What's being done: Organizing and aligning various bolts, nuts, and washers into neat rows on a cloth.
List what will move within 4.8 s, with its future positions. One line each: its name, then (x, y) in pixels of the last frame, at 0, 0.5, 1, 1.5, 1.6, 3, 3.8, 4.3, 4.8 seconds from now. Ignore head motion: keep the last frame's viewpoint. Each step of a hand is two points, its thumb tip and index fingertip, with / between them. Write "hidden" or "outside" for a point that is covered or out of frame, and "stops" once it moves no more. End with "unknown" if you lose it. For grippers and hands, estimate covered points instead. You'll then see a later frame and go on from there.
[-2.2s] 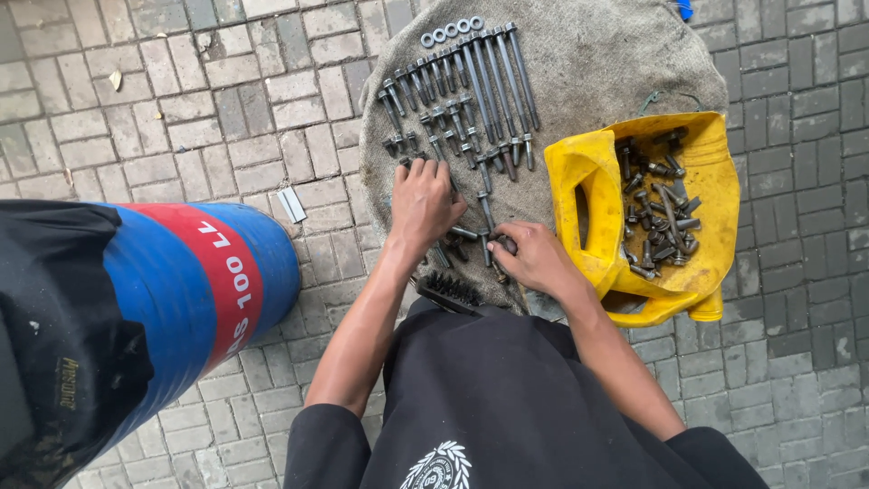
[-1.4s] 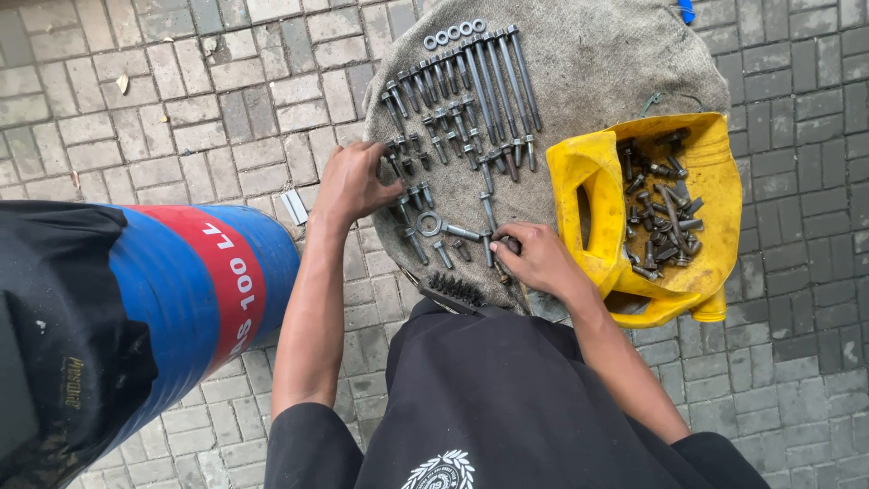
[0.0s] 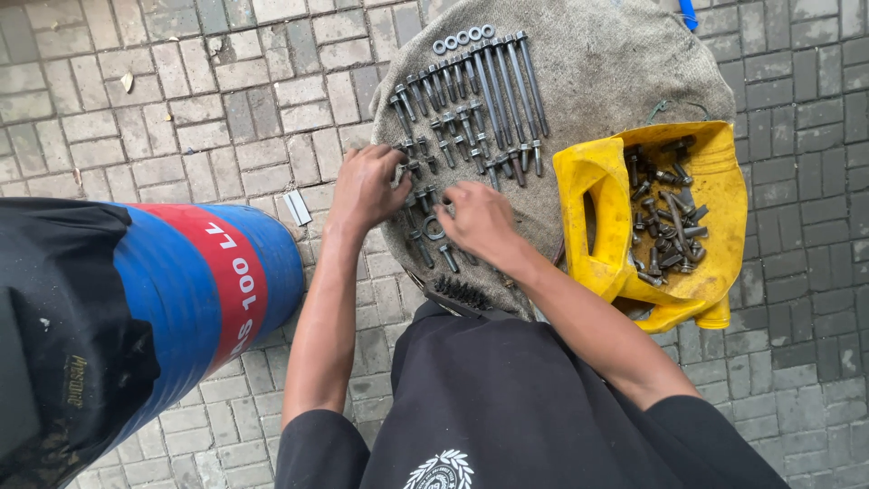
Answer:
left hand: (406, 173)/(405, 168) (423, 218)/(417, 194) (423, 218)/(412, 196) (424, 218)/(413, 192) (423, 218)/(412, 193) (415, 175)/(412, 167) (420, 171)/(413, 159) (410, 202)/(407, 186) (413, 208)/(402, 197)
right hand: (439, 207)/(446, 206) (441, 209)/(442, 213) (442, 203)/(449, 206) (456, 201)/(454, 200) (450, 204)/(453, 201) (444, 175)/(439, 168) (435, 169)/(429, 162) (432, 202)/(434, 204) (422, 201)/(440, 206)

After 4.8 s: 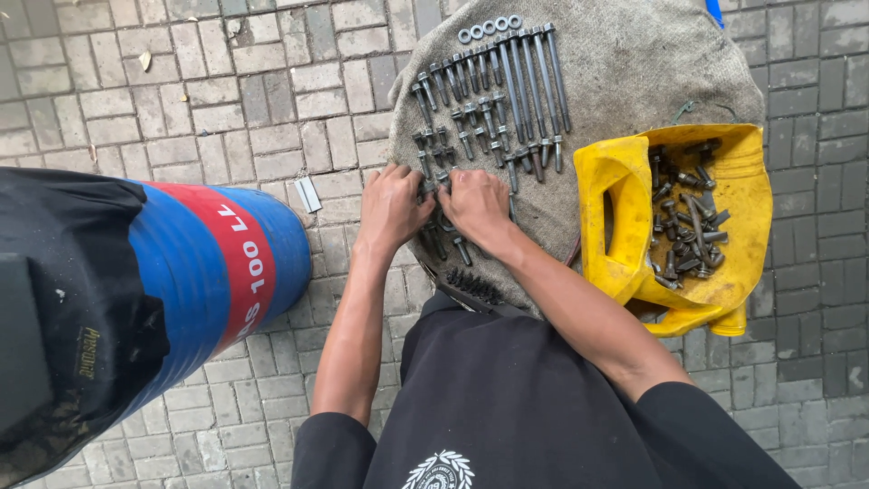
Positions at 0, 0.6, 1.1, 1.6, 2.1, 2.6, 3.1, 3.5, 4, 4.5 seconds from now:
long silver flange bolt: (513, 208) (512, 206) (512, 205) (477, 174) (482, 167) stops
medium silver hex bolt: (508, 250) (508, 250) (508, 250) (508, 250) (508, 250) (508, 250) (508, 250) (509, 241) (514, 240) (499, 181)
left hand: (428, 199)/(418, 187) (430, 197)/(421, 178) (442, 201)/(433, 186) (448, 210)/(441, 197) (443, 208)/(439, 199) (448, 209)/(442, 199) (453, 210)/(449, 201) (468, 235)/(469, 223) (469, 235)/(466, 221) (443, 253)/(440, 240)
right hand: (438, 191)/(456, 197) (455, 194)/(461, 200) (510, 223)/(516, 225) (475, 195)/(482, 200) (483, 181)/(487, 183) (482, 181)/(487, 180) (519, 196)/(517, 193) (505, 258)/(521, 252) (514, 262)/(518, 240) (500, 197)/(502, 191)

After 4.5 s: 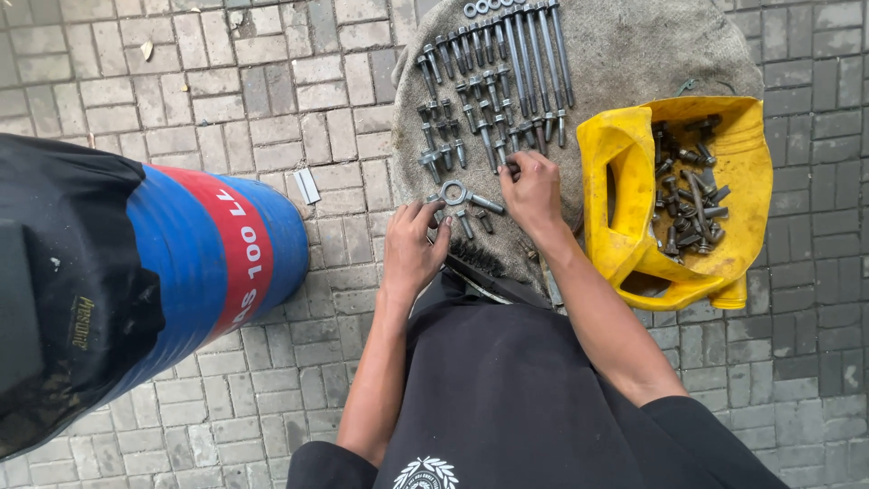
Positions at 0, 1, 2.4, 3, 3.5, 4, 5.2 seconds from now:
thick silver hex bolt: (483, 202) (486, 200) (479, 157) stops
left hand: (447, 220)/(444, 208) (474, 189)/(469, 187) (482, 197)/(482, 189) (504, 183)/(500, 170) (500, 159)/(499, 141) (501, 158)/(500, 144) (517, 227)/(517, 222)
right hand: (503, 172)/(505, 166) (481, 209)/(489, 202) (510, 165)/(510, 160) (524, 162)/(530, 157) (506, 181)/(514, 175) (510, 181)/(514, 177) (543, 222)/(547, 218)

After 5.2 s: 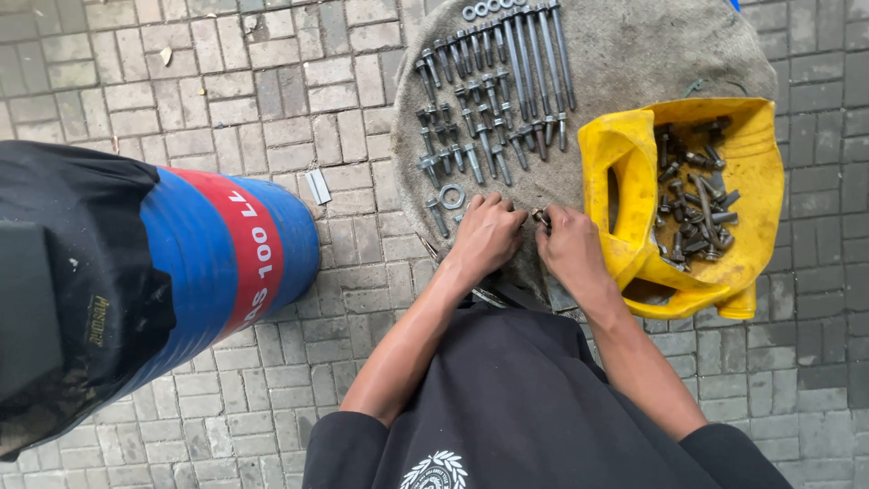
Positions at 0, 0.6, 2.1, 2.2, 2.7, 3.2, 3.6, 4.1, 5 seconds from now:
short brass-colored bolt: (540, 217) (541, 216) (533, 218) (522, 212) (474, 221) (396, 129) (412, 114) stops
left hand: (516, 231)/(515, 226) (412, 146)/(410, 142) (399, 141)/(396, 121) (413, 164)/(408, 145) (470, 231)/(467, 208) (406, 128)/(396, 119) (414, 119)/(409, 114) (413, 122)/(406, 114) (407, 117)/(404, 109)
right hand: (541, 227)/(546, 223) (543, 228)/(549, 224) (524, 229)/(528, 211) (513, 226)/(522, 202) (477, 238)/(477, 214) (492, 247)/(496, 231) (508, 244)/(510, 229) (508, 246)/(509, 231) (473, 224)/(471, 215)

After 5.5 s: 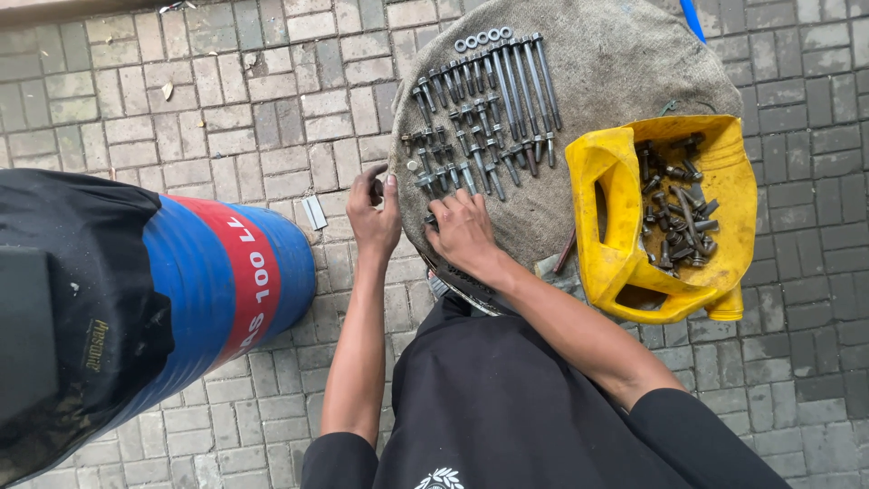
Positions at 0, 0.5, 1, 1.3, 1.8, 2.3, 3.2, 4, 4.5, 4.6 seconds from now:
gray thick-shank bolt: (430, 220) (519, 217) (523, 232) stops
left hand: (391, 176)/(386, 166) (485, 192)/(476, 173) (499, 204)/(488, 161) (500, 203)/(491, 159) (493, 153)/(489, 141) stops
right hand: (426, 226)/(434, 214) (511, 222)/(513, 215) (523, 182)/(511, 159) (526, 178)/(507, 159) (523, 185)/(510, 156) (506, 139)/(508, 131) (501, 136)/(507, 142) (502, 138)/(509, 142) (511, 133)/(514, 133) (515, 135)/(517, 134)

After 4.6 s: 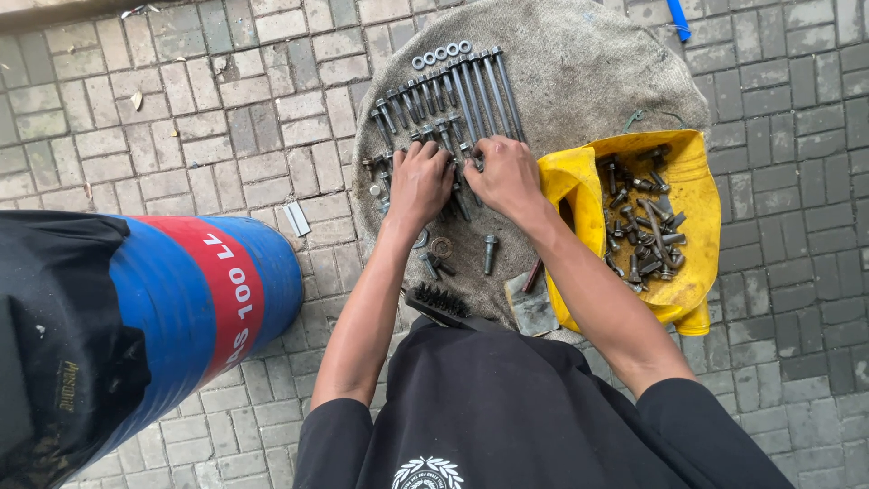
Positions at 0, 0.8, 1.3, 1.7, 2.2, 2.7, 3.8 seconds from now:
left hand: (452, 171)/(444, 166) (467, 203)/(460, 173) (474, 212)/(463, 171) (475, 213)/(465, 171) (456, 167)/(452, 155) (453, 169)/(447, 164) (451, 165)/(442, 147)
right hand: (473, 160)/(477, 157) (493, 191)/(485, 170) (490, 188)/(480, 169) (487, 189)/(480, 170) (486, 197)/(482, 175) (482, 195)/(480, 170) (462, 151)/(462, 138)

